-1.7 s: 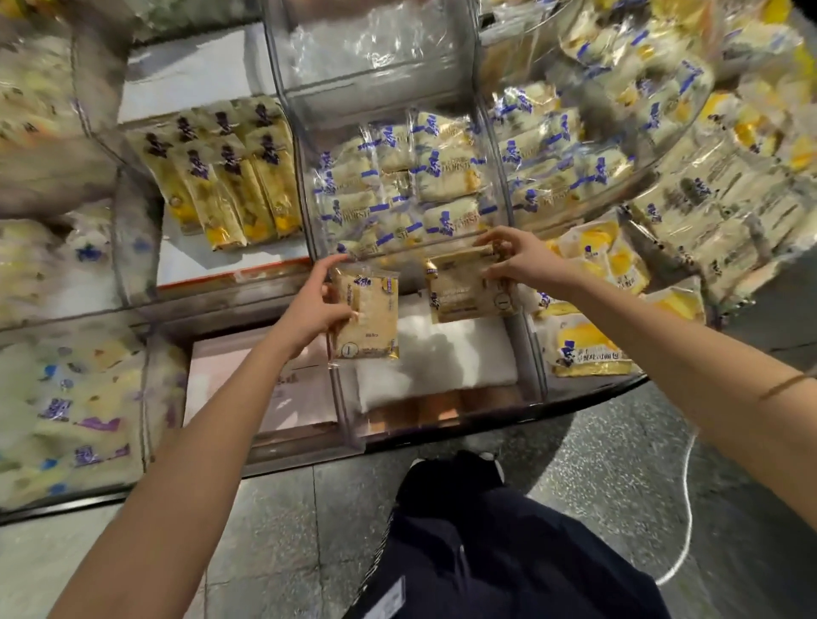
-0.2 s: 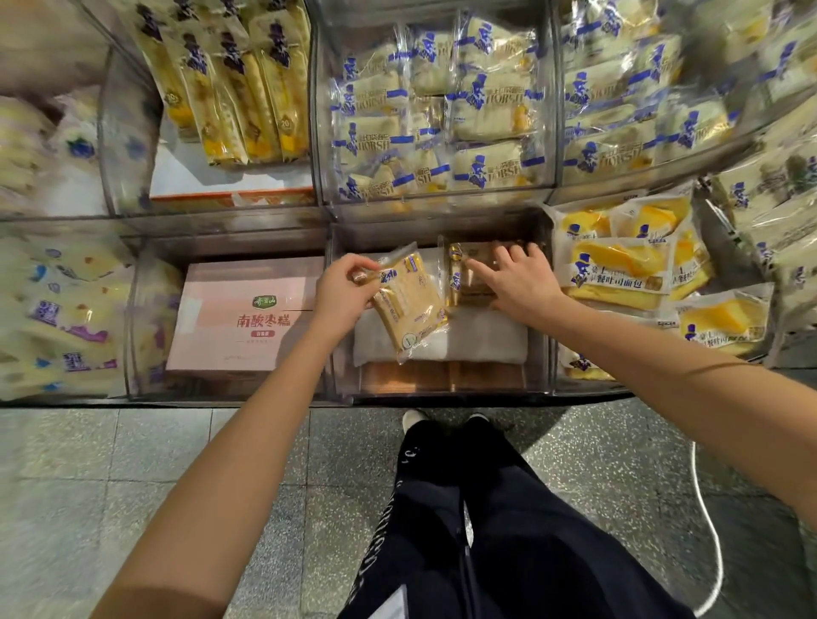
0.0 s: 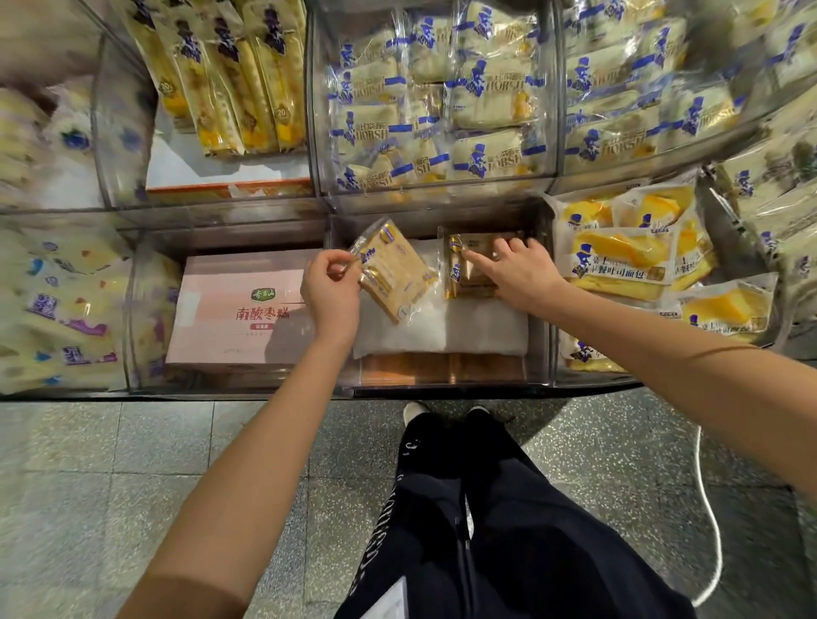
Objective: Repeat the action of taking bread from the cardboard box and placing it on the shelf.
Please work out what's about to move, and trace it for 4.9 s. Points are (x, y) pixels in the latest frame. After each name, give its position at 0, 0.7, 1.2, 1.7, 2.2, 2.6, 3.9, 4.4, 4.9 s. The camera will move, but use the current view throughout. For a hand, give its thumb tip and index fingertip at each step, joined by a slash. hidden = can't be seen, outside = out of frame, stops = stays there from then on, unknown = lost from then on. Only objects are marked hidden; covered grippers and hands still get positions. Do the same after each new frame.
tan wrapped bread packet: (394, 269) (407, 268) (407, 271) (405, 295) (405, 295) hidden hidden hidden hidden
tan wrapped bread packet: (483, 264) (483, 263) (483, 268) (493, 285) hidden hidden hidden hidden hidden
left hand: (355, 269)/(354, 257) (413, 303)/(423, 256) (418, 281)/(417, 240) (541, 162)/(569, 91) outside outside unknown
right hand: (494, 282)/(466, 240) (483, 290)/(461, 241) (471, 279)/(459, 233) (644, 187)/(674, 124) outside outside unknown

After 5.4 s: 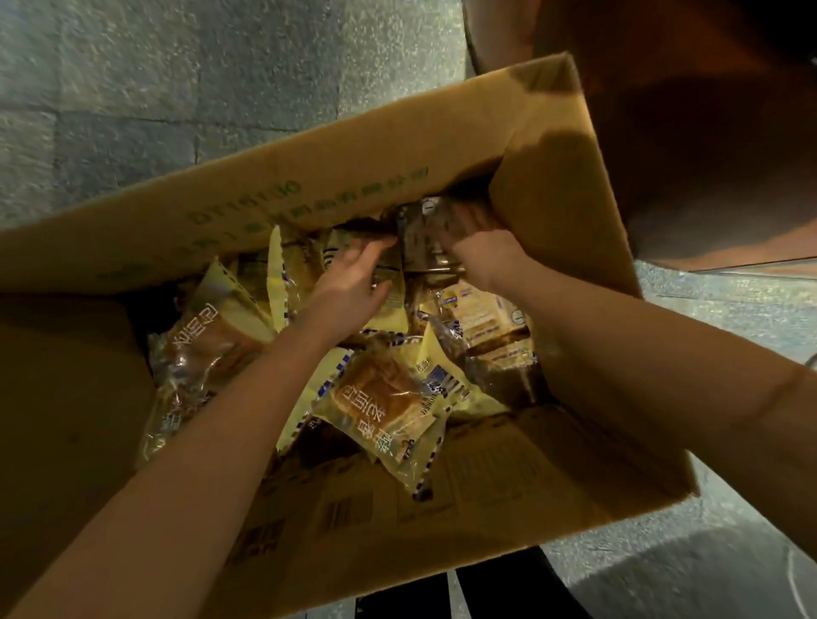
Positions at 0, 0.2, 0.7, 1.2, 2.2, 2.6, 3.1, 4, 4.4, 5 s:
tan wrapped bread packet: hidden hidden hidden (434, 238) (449, 244) (450, 246) (417, 258) hidden hidden hidden
tan wrapped bread packet: (431, 235) (428, 239) (427, 238) (473, 301) (498, 361) (496, 348) (524, 319) hidden hidden hidden
left hand: (388, 278)/(388, 233) (385, 276)/(384, 234) (372, 263)/(366, 220) (406, 272)/(414, 228) (438, 275)/(461, 217) (434, 258)/(472, 224) (420, 249)/(409, 203) unknown
right hand: (466, 265)/(443, 237) (447, 258)/(409, 209) (426, 276)/(422, 214) (443, 333)/(461, 249) (467, 371)/(482, 296) (467, 354)/(488, 302) (500, 310)/(531, 284) unknown

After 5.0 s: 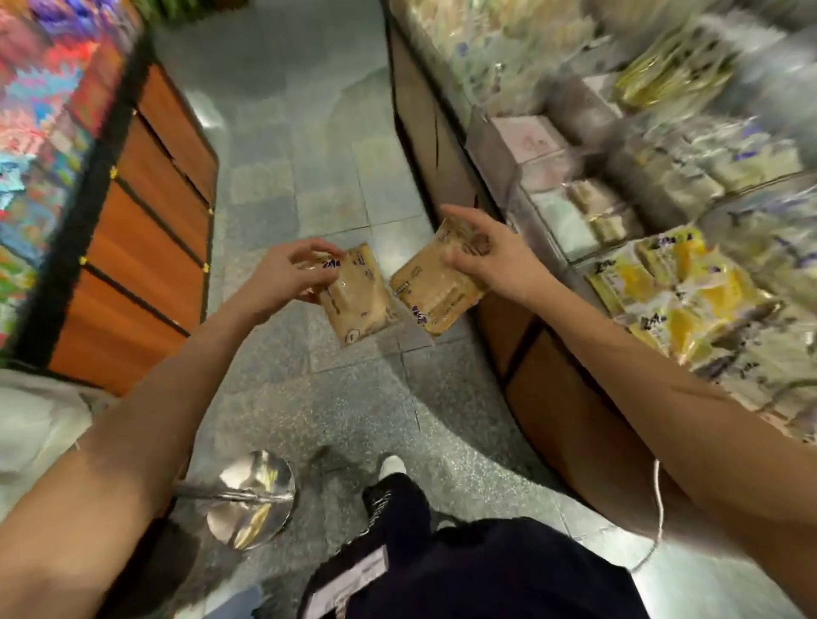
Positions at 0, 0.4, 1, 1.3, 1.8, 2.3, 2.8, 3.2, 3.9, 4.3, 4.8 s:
tan wrapped bread packet: (356, 296) (451, 207) (529, 157) (576, 162) (592, 173) (614, 174) (615, 181) (616, 175) (606, 167) (606, 167) hidden
tan wrapped bread packet: (440, 278) (518, 212) (601, 183) (631, 194) (620, 208) (640, 202) (642, 211) (643, 203) (635, 189) (635, 189) hidden
left hand: (334, 275)/(339, 260) (444, 193)/(454, 181) (521, 152)/(533, 143) (562, 165)/(576, 154) (575, 176)/(592, 169) (596, 185)/(615, 174) (593, 198)/(620, 189) (604, 190)/(631, 180) (707, 148)/(752, 139) (744, 158)/(808, 149) (729, 310)/(807, 337)
right hand: (438, 257)/(436, 210) (532, 201)/(536, 167) (621, 197)/(630, 177) (645, 218)/(656, 200) (625, 228)/(642, 221) (652, 232)/(673, 226) (625, 242)/(642, 209) (617, 222)/(658, 207) (716, 175)/(769, 169) (740, 191)/(812, 177) (683, 348)/(787, 383)

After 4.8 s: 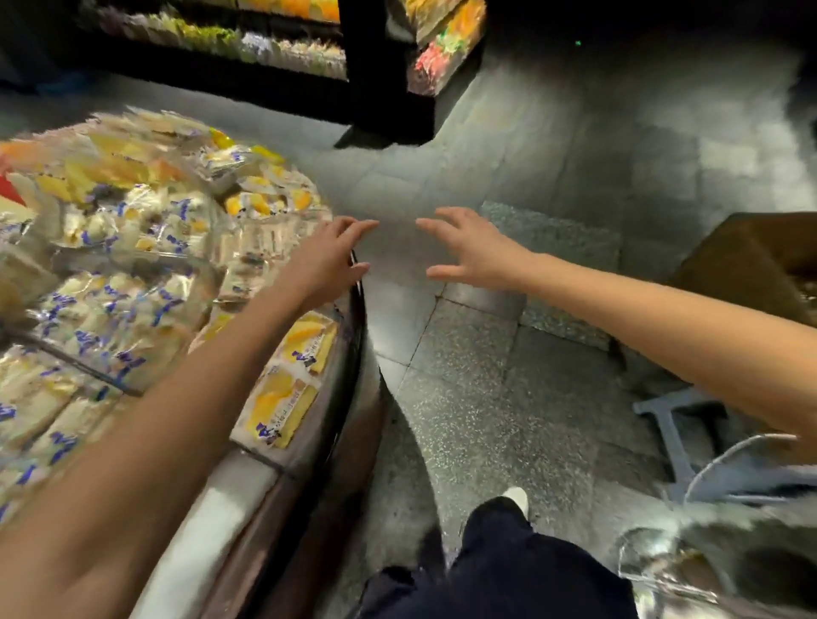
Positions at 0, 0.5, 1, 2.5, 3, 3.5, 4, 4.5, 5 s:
left hand: (358, 270)/(366, 224) (668, 232)/(695, 202) outside outside outside outside outside outside outside
right hand: (423, 270)/(415, 216) (733, 273)/(749, 229) outside outside outside outside outside outside outside

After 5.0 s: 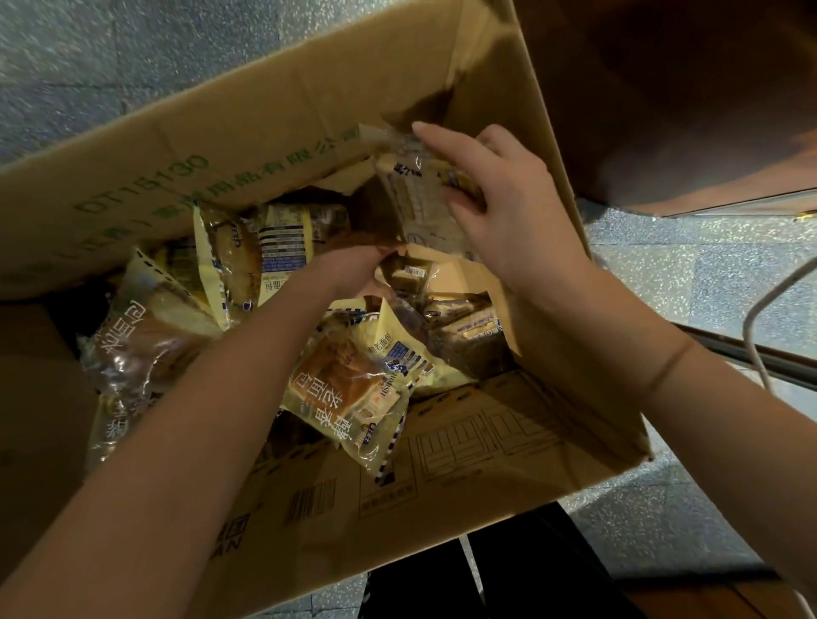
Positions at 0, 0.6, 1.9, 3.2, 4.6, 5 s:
tan wrapped bread packet: (425, 194) (429, 199) (647, 136) hidden outside outside
tan wrapped bread packet: (408, 278) (402, 276) (285, 267) hidden outside outside
left hand: (393, 296)/(403, 249) (389, 281)/(390, 266) (181, 268)/(148, 217) unknown
right hand: (454, 185)/(428, 117) (459, 191)/(429, 134) unknown

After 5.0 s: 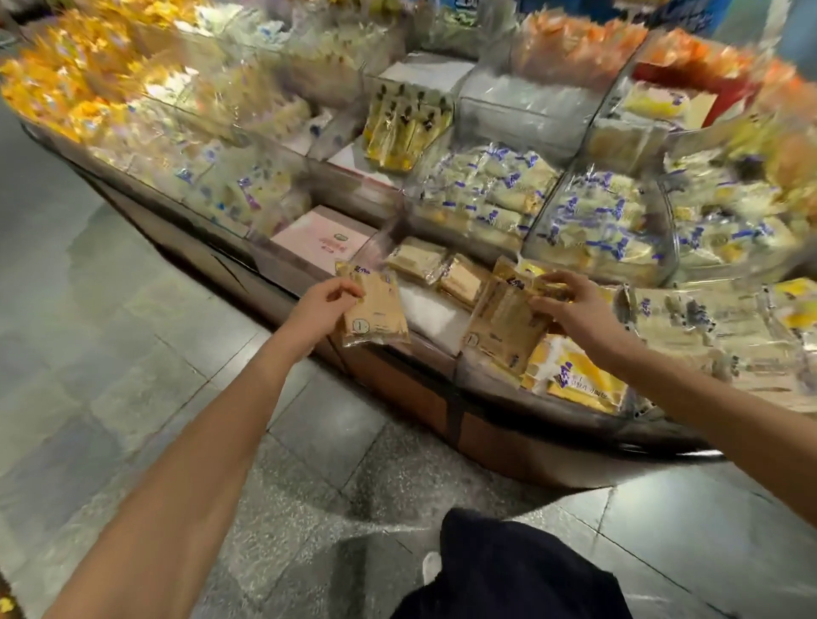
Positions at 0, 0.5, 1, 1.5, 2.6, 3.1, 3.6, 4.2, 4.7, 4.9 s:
tan wrapped bread packet: (508, 320) (465, 234) (456, 227) (442, 252) (443, 295) (442, 309) (434, 325) (427, 327) stops
tan wrapped bread packet: (371, 305) (401, 230) (420, 214) (403, 229) (402, 274) (396, 289) (389, 299) (380, 302) stops
left hand: (351, 300)/(363, 300) (388, 241)/(398, 233) (415, 213)/(424, 214) (396, 241)/(402, 232) (402, 277)/(409, 259) (397, 285)/(396, 275) (396, 291)/(391, 280) (442, 246)/(454, 233) (502, 171)/(526, 153) (535, 166)/(567, 148)
right hand: (527, 298)/(531, 282) (491, 240)/(500, 228) (472, 233)/(474, 215) (460, 265)/(468, 248) (450, 294)/(464, 282) (447, 306)/(461, 301) (446, 309)/(459, 308) (463, 263)/(474, 257) (528, 174)/(553, 159) (556, 189)/(590, 168)

